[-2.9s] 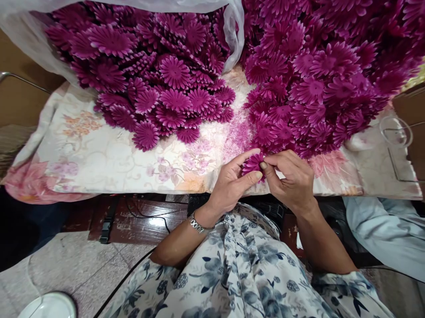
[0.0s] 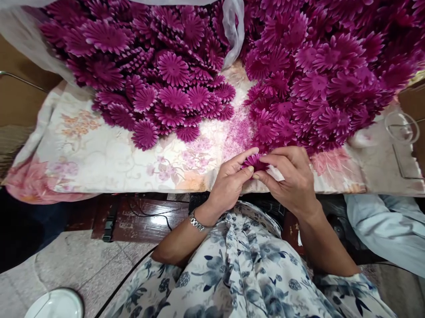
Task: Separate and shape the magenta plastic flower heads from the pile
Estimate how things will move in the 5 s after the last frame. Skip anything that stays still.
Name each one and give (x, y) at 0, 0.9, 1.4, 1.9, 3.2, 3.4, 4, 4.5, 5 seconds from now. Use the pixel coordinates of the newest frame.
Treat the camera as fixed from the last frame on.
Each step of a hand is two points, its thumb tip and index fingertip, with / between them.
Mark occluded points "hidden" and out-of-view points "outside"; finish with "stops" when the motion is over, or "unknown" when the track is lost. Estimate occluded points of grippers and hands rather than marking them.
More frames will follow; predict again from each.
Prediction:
stack of magenta flower heads: (254, 163) (256, 168) (251, 175) (250, 180) (246, 177) (246, 173) (251, 167) (236, 161) (234, 163)
magenta flower head: hidden hidden hidden hidden (285, 172) (380, 90) hidden hidden hidden
left hand: (261, 166)/(262, 149) (258, 162)/(261, 148) (260, 165)/(255, 167) (260, 171)/(260, 172) (260, 163)/(261, 160) (257, 159)/(258, 156) (270, 164)/(272, 151) (238, 145)/(234, 130) (240, 160)/(242, 142)
right hand: (257, 169)/(260, 160) (307, 152)/(296, 152) (271, 163)/(263, 166) (268, 167)/(267, 166) (284, 168)/(289, 177) (415, 74)/(381, 89) (302, 142)/(291, 139) (265, 163)/(260, 148) (243, 165)/(243, 153)

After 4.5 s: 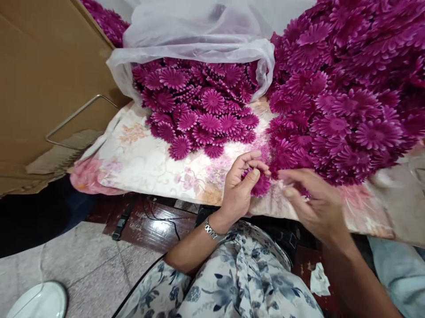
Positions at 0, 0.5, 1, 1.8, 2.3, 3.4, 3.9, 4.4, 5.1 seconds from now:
stack of magenta flower heads: (259, 182) (256, 183) (265, 185) (275, 188) (276, 191) (266, 183) (273, 191) (266, 189) (266, 185)
left hand: (263, 169)/(260, 155) (263, 182)/(265, 166) (265, 176)/(278, 175) (278, 185)/(284, 175) (280, 179)/(281, 186) (267, 179)/(273, 169) (277, 189)/(281, 178) (261, 174)/(269, 181) (269, 181)/(274, 174)
right hand: (285, 188)/(281, 174) (263, 186)/(266, 176) (266, 186)/(266, 185) (364, 164)/(366, 159) (272, 191)/(272, 186) (305, 174)/(308, 162) (283, 183)/(279, 182) (267, 189)/(266, 184) (362, 140)/(369, 127)

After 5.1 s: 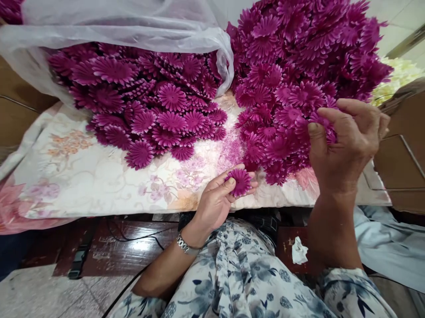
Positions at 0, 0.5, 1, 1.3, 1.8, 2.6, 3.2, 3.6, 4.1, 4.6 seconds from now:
stack of magenta flower heads: (238, 182) (242, 184) (242, 184) (243, 187) (242, 181) (246, 184) (247, 185) (245, 185) (244, 187) (244, 183)
left hand: (240, 178)/(245, 169) (251, 186)/(254, 172) (243, 182)/(249, 169) (245, 183)/(251, 170) (244, 178)/(248, 168) (247, 180)/(251, 173) (250, 177)/(250, 179) (252, 182)/(253, 181) (247, 182)/(251, 179) (238, 175)/(250, 169)
right hand: (312, 128)/(316, 117) (245, 181)/(244, 183) (329, 123)/(336, 103) (243, 184)/(241, 185) (316, 132)/(321, 132) (268, 163)/(268, 164) (247, 179)/(241, 177) (249, 181)/(245, 178) (249, 181)/(248, 182) (263, 172)/(261, 162)

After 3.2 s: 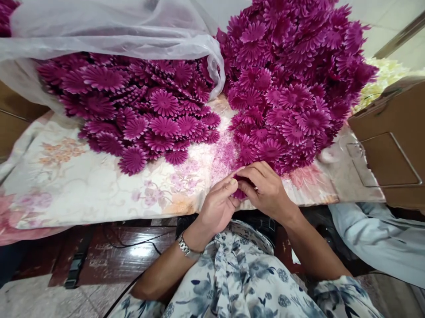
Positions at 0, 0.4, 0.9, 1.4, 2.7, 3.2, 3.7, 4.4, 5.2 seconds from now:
left hand: (243, 179)/(243, 180) (245, 184)/(247, 182) (241, 184)/(245, 180) (232, 176)/(244, 171) (237, 178)/(242, 167) (245, 184)/(250, 176) (239, 180)/(245, 170) (237, 180)/(243, 172) (241, 185)/(244, 179)
right hand: (241, 181)/(235, 178) (243, 182)/(239, 179) (243, 182)/(242, 183) (256, 173)/(253, 163) (322, 125)/(318, 110) (245, 181)/(243, 182) (246, 183)/(248, 176) (248, 181)/(247, 182) (252, 182)/(254, 172)

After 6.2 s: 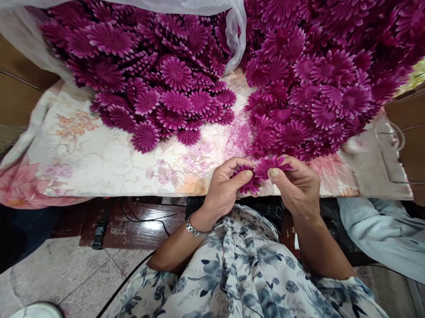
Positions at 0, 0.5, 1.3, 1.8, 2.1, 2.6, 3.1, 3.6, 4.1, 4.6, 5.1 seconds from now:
stack of magenta flower heads: (246, 179) (242, 176) (244, 174) (252, 175) (250, 168) (253, 166) (244, 166) (243, 168) (242, 168) (241, 167) (234, 164)
left hand: (259, 171)/(255, 169) (253, 166)/(252, 163) (257, 159)/(244, 164) (262, 158)/(258, 160) (255, 165)/(250, 148) (262, 170)/(255, 156) (253, 166)/(248, 159) (250, 175)/(254, 153) (245, 167)/(249, 151) (248, 171)/(250, 153) (235, 158)/(240, 146)
right hand: (269, 171)/(271, 173) (268, 168)/(276, 182) (359, 84)/(394, 52) (317, 121)/(315, 102) (326, 118)/(350, 83) (261, 168)/(264, 166) (253, 170)/(255, 165) (249, 167)/(245, 169) (250, 167)/(245, 165) (250, 165)/(245, 168) (271, 151)/(268, 149)

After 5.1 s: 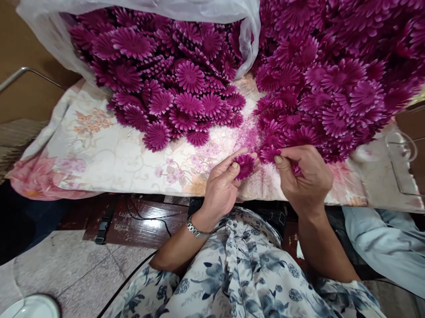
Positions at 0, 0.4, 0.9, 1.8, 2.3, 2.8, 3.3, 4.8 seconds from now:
stack of magenta flower heads: (243, 166) (251, 165) (253, 172) (250, 171) (251, 167) (251, 162) (253, 168) (246, 159)
left hand: (245, 160)/(249, 148) (249, 160)/(253, 146) (254, 166)/(257, 153) (253, 167)/(256, 154) (253, 166)/(251, 165) (254, 166)/(256, 162) (256, 171)/(255, 161) (247, 158)/(249, 157)
right hand: (281, 154)/(278, 153) (264, 162)/(263, 151) (261, 169)/(252, 162) (255, 168)/(252, 167) (258, 163)/(255, 161) (253, 167)/(254, 167) (258, 165)/(258, 168) (272, 143)/(275, 140)

